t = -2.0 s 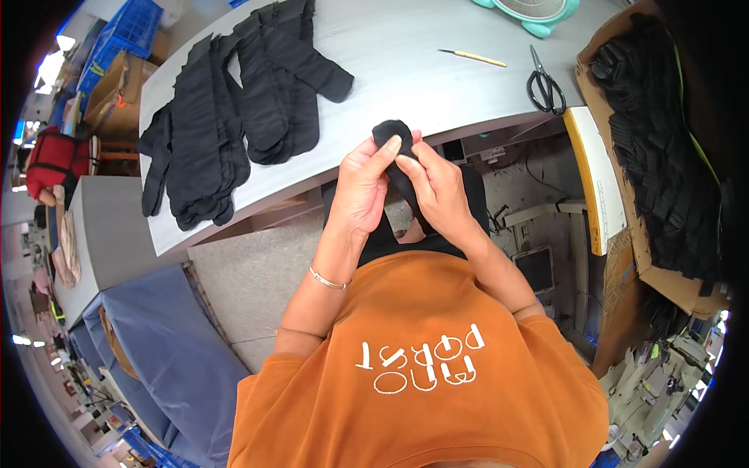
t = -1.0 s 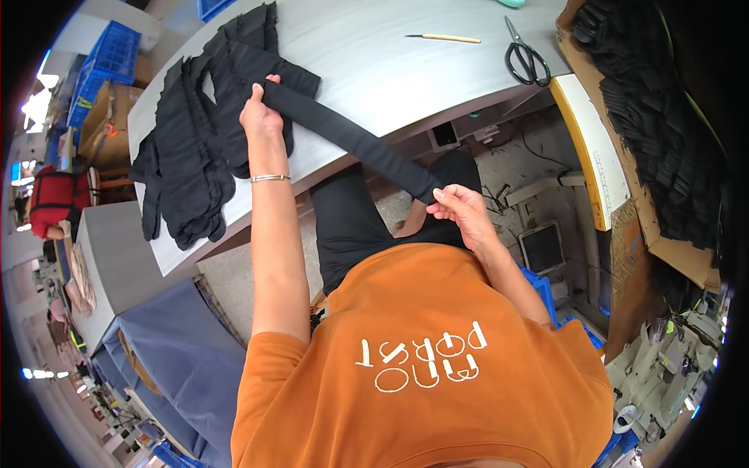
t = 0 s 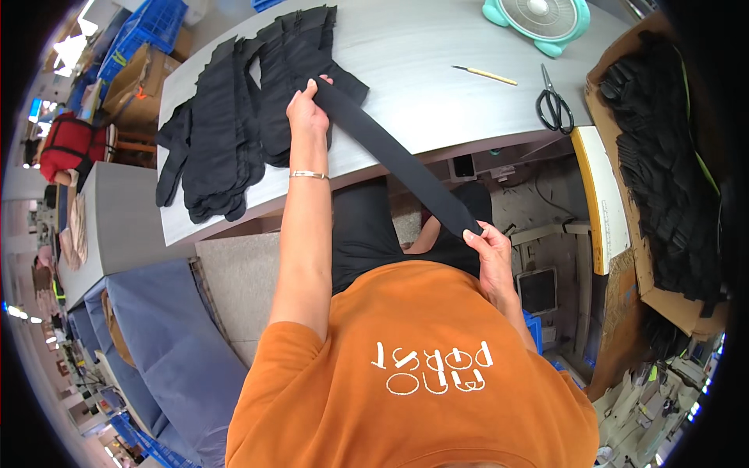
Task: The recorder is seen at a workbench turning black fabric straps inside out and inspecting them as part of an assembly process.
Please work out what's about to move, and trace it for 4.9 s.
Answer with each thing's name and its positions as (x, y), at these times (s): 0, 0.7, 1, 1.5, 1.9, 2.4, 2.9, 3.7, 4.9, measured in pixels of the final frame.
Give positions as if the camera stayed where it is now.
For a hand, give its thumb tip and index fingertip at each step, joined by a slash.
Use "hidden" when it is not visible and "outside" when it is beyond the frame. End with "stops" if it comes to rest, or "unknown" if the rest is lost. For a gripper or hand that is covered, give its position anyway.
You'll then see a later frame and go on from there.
black padded strap: (398, 158) (450, 152) (421, 129) (425, 96) (411, 91) (425, 163) (448, 168) (512, 250) hidden
black fabric strap sleeve: (328, 70) (328, 70) (328, 70) (328, 70) (328, 70) (328, 70) (328, 70) (328, 70) (387, 84)
left hand: (313, 79)/(315, 79) (420, 63)/(425, 62) (358, 24)/(364, 25) (392, 91)/(362, 70) (453, 129)/(434, 96) (412, 83)/(385, 59) (410, 90)/(397, 75) (413, 129)/(410, 116) (413, 148)/(412, 139)
right hand: (468, 234)/(474, 239) (439, 157)/(436, 162) (450, 218)/(446, 222) (437, 177)/(467, 142) (431, 168)/(420, 171) (457, 249)/(453, 251) (499, 243)/(500, 235) (511, 285)/(512, 278) (628, 208)/(629, 204)

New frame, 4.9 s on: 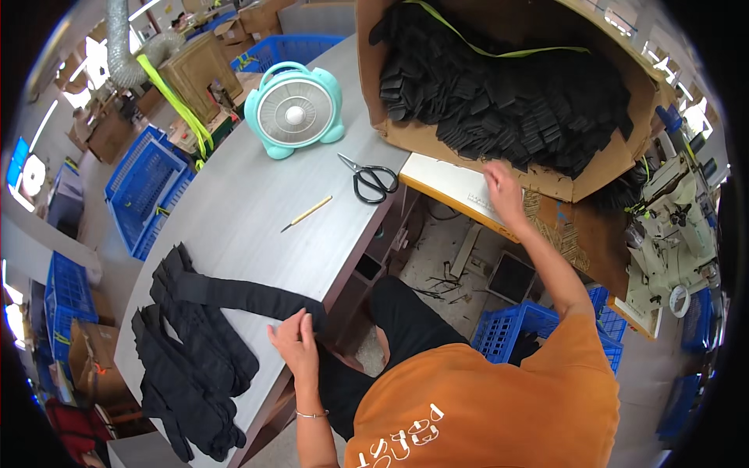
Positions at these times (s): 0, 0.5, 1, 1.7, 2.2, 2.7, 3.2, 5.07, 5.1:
black fabric strap sleeve: (248, 297) (263, 283) (250, 277) (250, 277) (250, 277) (254, 282) (254, 288) (262, 306) (263, 306)
gray foam strip: hidden hidden (477, 138) (324, 325) (364, 294) (395, 287) (401, 287) (339, 330) (340, 330)
left hand: (305, 318)/(299, 312) (291, 295)/(262, 280) (254, 278)/(227, 275) (280, 328)/(278, 323) (338, 313)/(319, 304) (310, 316)/(308, 310) (296, 325)/(291, 318) (314, 338)/(319, 333) (315, 338)/(319, 333)
right hand: (486, 175)/(484, 171) (495, 102)/(505, 87) (468, 215)/(468, 207) (410, 308)/(406, 304) (333, 288)/(326, 273) (333, 282)/(325, 270) (325, 285)/(322, 276) (323, 336)/(318, 319) (323, 335)/(320, 317)

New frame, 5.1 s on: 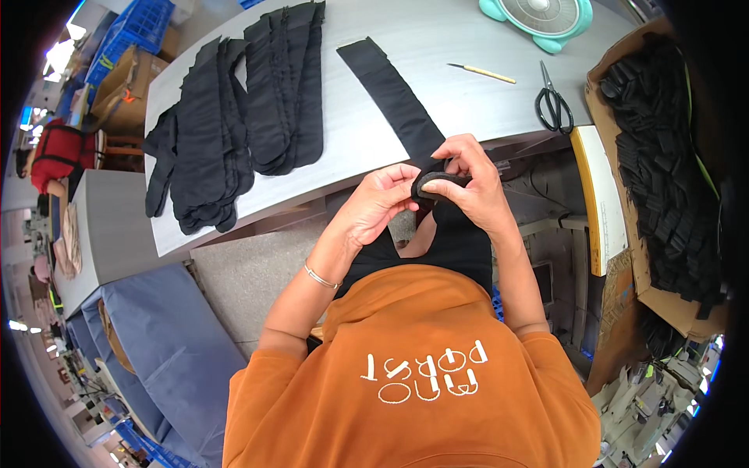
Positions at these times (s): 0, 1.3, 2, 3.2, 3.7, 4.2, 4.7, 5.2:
black fabric strap sleeve: (396, 105) (394, 114) (400, 106) (401, 109) (400, 107) (399, 112) (383, 95) (378, 86)
gray foam strip: (451, 193) (442, 214) hidden hidden (463, 218) (464, 214) (465, 210) (466, 206)
left hand: (418, 179)/(422, 177) (413, 191)/(413, 189) (428, 179)/(426, 172) (443, 181)/(440, 180) (429, 175)/(439, 182) (462, 173)/(471, 178) (449, 147)/(467, 156) (435, 125)/(452, 129)
right hand: (430, 183)/(443, 164) (427, 199)/(440, 198) (441, 179)/(451, 175) (451, 183)/(452, 176) (452, 174)/(454, 170) (466, 175)/(475, 171) (456, 148)/(458, 146) (447, 142)/(452, 123)

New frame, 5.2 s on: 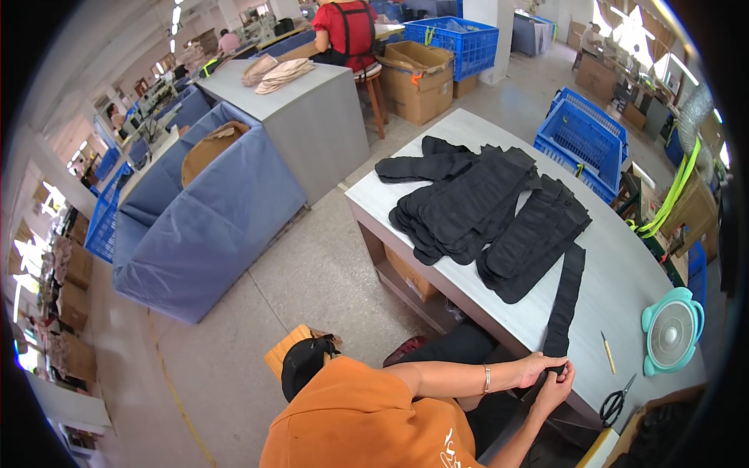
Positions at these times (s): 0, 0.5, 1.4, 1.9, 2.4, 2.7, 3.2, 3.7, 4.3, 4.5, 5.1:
black fabric strap sleeve: (566, 304) (568, 302) (564, 305) (563, 319) (560, 321) (558, 325) (563, 337) stops
gray foam strip: (523, 412) (542, 386) (547, 384) (542, 386) (540, 386) hidden hidden hidden (507, 439) (515, 425) (516, 421)
left hand: (567, 356)/(566, 366) (568, 358)/(564, 363) (575, 349)/(569, 363) (571, 361)/(567, 366) (570, 351)/(566, 361) (560, 372)/(553, 380) (565, 382)/(557, 392) (550, 386)/(544, 394) (553, 365)/(549, 372) (557, 360)/(553, 370) (548, 373)/(544, 382)
right hand: (556, 370)/(568, 363) (529, 392)/(554, 370) (539, 385)/(554, 377) (532, 395)/(555, 380) (529, 390)/(546, 379) (528, 390)/(537, 388) (524, 409)/(541, 402) (519, 400)/(530, 388) (526, 392)/(533, 389) (520, 388)/(533, 382) (516, 398)/(524, 388)

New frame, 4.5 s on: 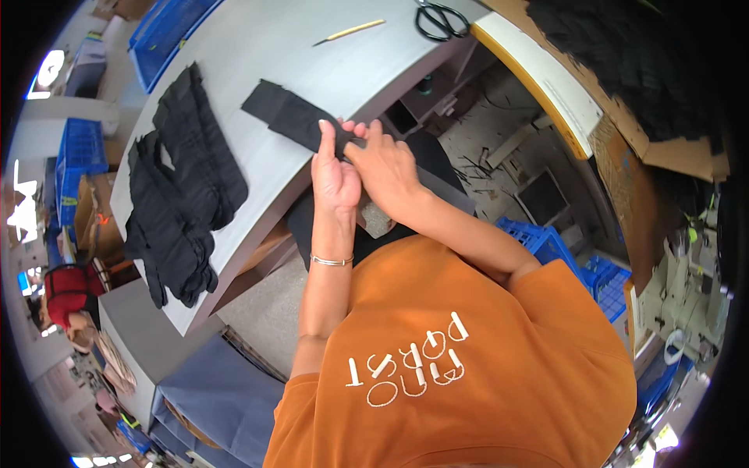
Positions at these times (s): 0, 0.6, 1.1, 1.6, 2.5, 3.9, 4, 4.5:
black fabric strap sleeve: (297, 118) (300, 119) (278, 131) (285, 131) (301, 131) (285, 123) (291, 131) (280, 134)
gray foam strip: (415, 175) (407, 176) (368, 164) (365, 169) (369, 166) (348, 174) (352, 182) (337, 185)
left hand: (324, 123)/(342, 123) (341, 135)/(357, 137) (317, 128)/(334, 130) (317, 133)/(338, 132) (338, 142)/(357, 143) (320, 133)/(330, 129) (321, 138)/(331, 133) (306, 143)/(320, 138)
right hand: (362, 168)/(357, 150) (378, 171)/(366, 159) (370, 175)/(351, 160) (379, 183)/(355, 166) (380, 184)/(356, 157) (361, 197)/(339, 163) (344, 159)/(339, 149) (271, 89)/(279, 93)

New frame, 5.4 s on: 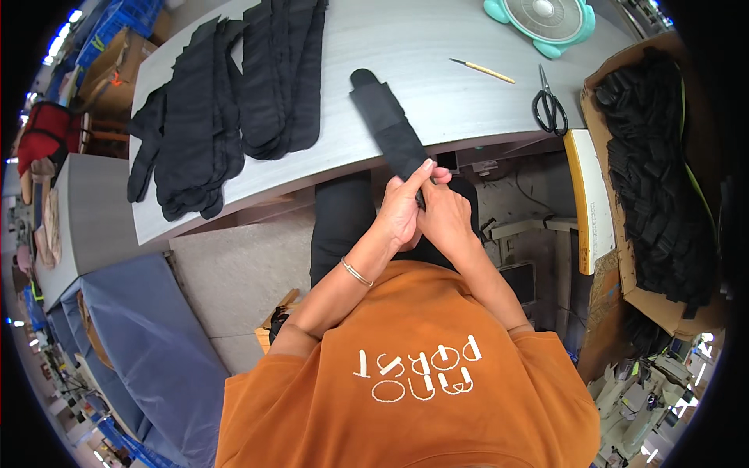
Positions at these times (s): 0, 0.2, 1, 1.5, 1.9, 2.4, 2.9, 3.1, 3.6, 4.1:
black fabric strap sleeve: (391, 126) (387, 121) (405, 115) (411, 125) (410, 123) (413, 138) (410, 139) (413, 154) (413, 141) (409, 139)
gray foam strip: (421, 199) (418, 195) (424, 203) (424, 213) (425, 213) (425, 230) (427, 235) (424, 257) (428, 240) (423, 233)
left hand: (429, 160)/(437, 167) (412, 134)/(422, 141) (429, 145)/(435, 150) (378, 148)/(438, 158) (417, 140)/(439, 153) (389, 171)/(443, 182) (430, 167)/(442, 179) (434, 207)/(446, 221) (417, 156)/(446, 171) (430, 189)/(442, 196)
right hand: (419, 201)/(421, 184) (414, 212)/(419, 175) (388, 64)/(391, 74) (393, 60)/(396, 72) (393, 60)/(398, 75) (393, 59)/(398, 75) (386, 62)/(400, 74) (386, 61)/(400, 71) (382, 55)/(397, 63) (384, 44)/(396, 51)

